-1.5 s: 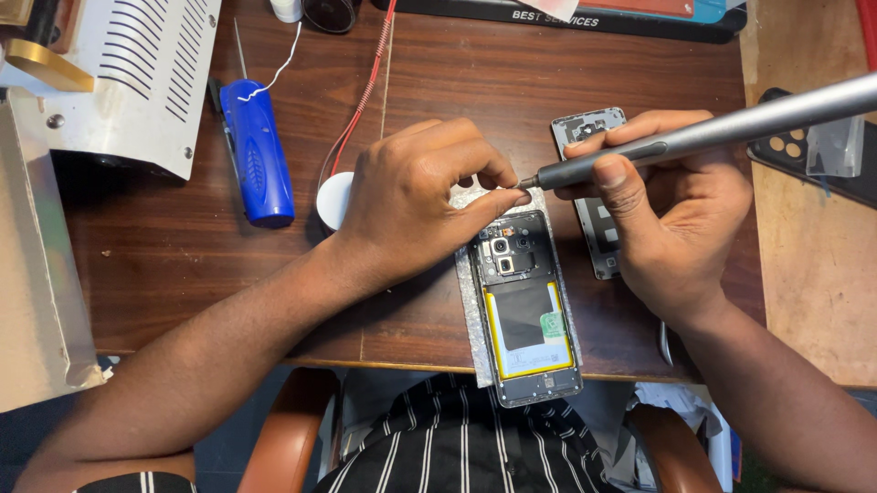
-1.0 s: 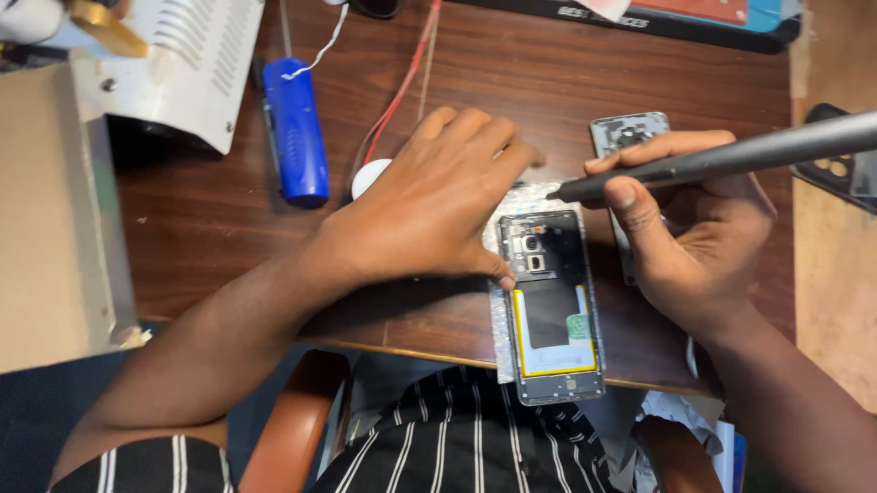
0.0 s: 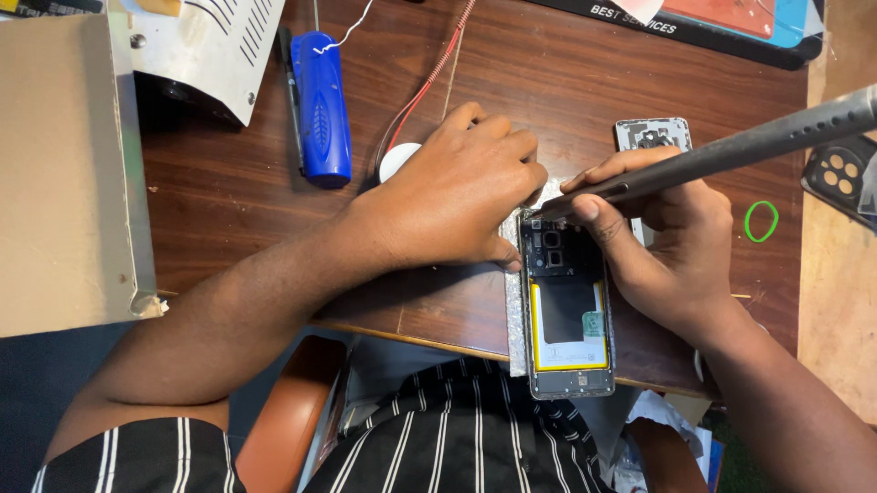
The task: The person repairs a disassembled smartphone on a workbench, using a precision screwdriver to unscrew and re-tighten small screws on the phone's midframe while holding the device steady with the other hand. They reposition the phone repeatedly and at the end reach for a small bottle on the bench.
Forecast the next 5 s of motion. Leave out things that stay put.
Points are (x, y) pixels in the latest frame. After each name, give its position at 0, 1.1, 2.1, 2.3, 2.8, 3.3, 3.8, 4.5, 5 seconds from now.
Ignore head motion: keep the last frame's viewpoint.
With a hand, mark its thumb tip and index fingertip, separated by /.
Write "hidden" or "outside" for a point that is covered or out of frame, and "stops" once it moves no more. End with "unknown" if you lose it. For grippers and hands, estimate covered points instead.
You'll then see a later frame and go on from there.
silver precision screwdriver: (699, 163) (697, 159) (664, 177) (656, 189) (630, 164) (626, 163) (862, 110) outside (861, 161)
left hand: (510, 265)/(518, 194) (507, 265)/(513, 196) (504, 255)/(515, 198) (506, 252)/(515, 199) (519, 266)/(526, 190) (519, 269)/(530, 190) (528, 275)/(542, 194) (540, 345)/(586, 275) (567, 304)/(594, 238)
right hand: (583, 202)/(600, 173) (586, 201)/(597, 175) (559, 217)/(570, 198) (555, 224)/(564, 203) (552, 216)/(552, 200) (551, 218)/(553, 201) (730, 140)/(751, 113) (769, 199)/(787, 181) (748, 169)/(765, 154)

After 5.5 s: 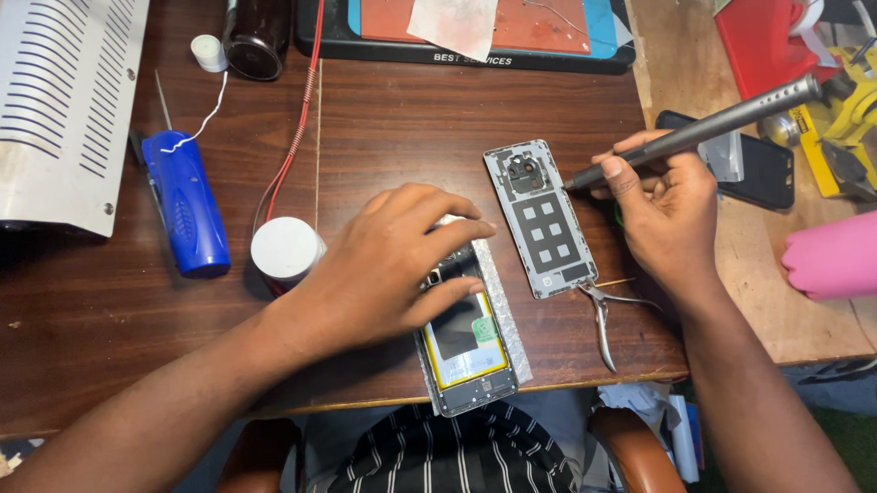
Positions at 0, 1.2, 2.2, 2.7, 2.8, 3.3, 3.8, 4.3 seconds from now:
silver precision screwdriver: (689, 137) (624, 114) (647, 129) (645, 135) (645, 137) (641, 149) (640, 148) (592, 171)
left hand: (474, 288)/(486, 230) (507, 224)/(491, 204) (491, 221)/(474, 219) (486, 223)/(470, 220) (484, 223)/(470, 219) (479, 224)/(463, 219) (481, 231)/(467, 200) (453, 305)/(438, 211)
right hand: (609, 162)/(618, 147) (591, 128)/(570, 120) (579, 164)/(578, 150) (573, 172)/(578, 156) (573, 173)/(579, 159) (552, 188)/(567, 170) (551, 187)/(565, 170) (506, 225)/(513, 201)

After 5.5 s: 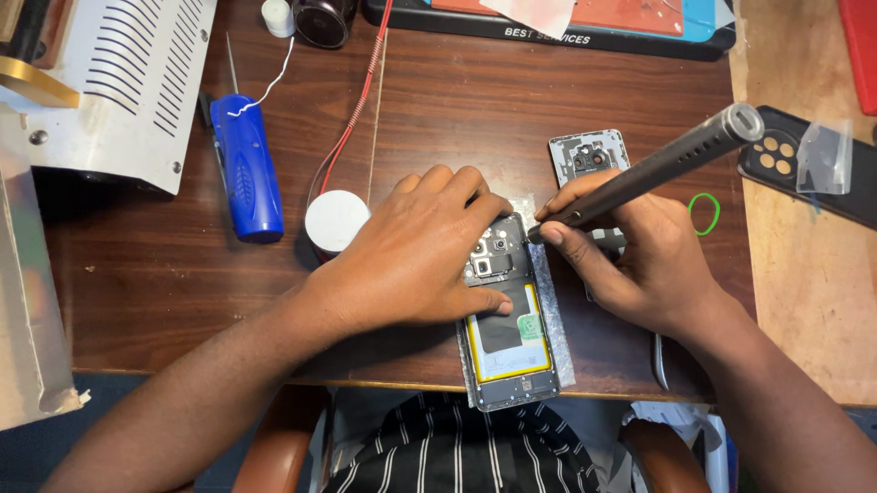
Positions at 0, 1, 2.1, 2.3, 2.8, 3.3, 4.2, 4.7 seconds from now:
silver precision screwdriver: (641, 177) (642, 179) (696, 193) (693, 194) (692, 210) (700, 197) stops
opened smartphone with exposed battery: (506, 312) (507, 311) (505, 288) (502, 287) (500, 293) (502, 280) (456, 270) (485, 270)
left hand: (503, 314)/(501, 214) (506, 314)/(504, 208) (494, 283)/(483, 186) (495, 280)/(479, 180) (469, 354)/(445, 244) (446, 316)/(439, 248) (379, 230)/(481, 200) (411, 219)/(508, 195)
right hand: (548, 233)/(554, 208) (549, 231)/(555, 209) (675, 224)/(695, 198) (668, 225)/(691, 200) (673, 290)/(691, 263) (473, 339)/(550, 242) (463, 349)/(517, 252) (620, 189)/(639, 153)

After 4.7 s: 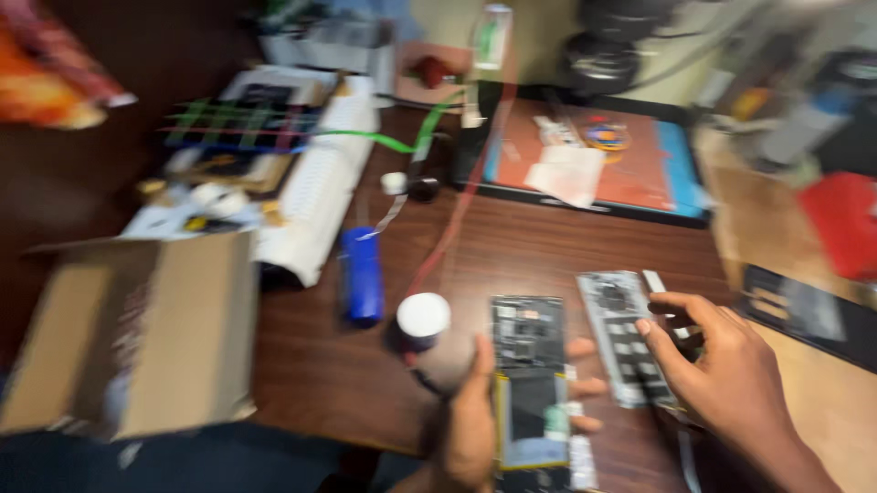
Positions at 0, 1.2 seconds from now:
opened smartphone with exposed battery: (530, 390) (520, 360)
blue-handled glue remover tool: (362, 275) (642, 341)
left hand: (469, 341)/(549, 329) (468, 306)/(551, 310)
right hand: (646, 334)/(660, 305) (611, 342)/(607, 235)

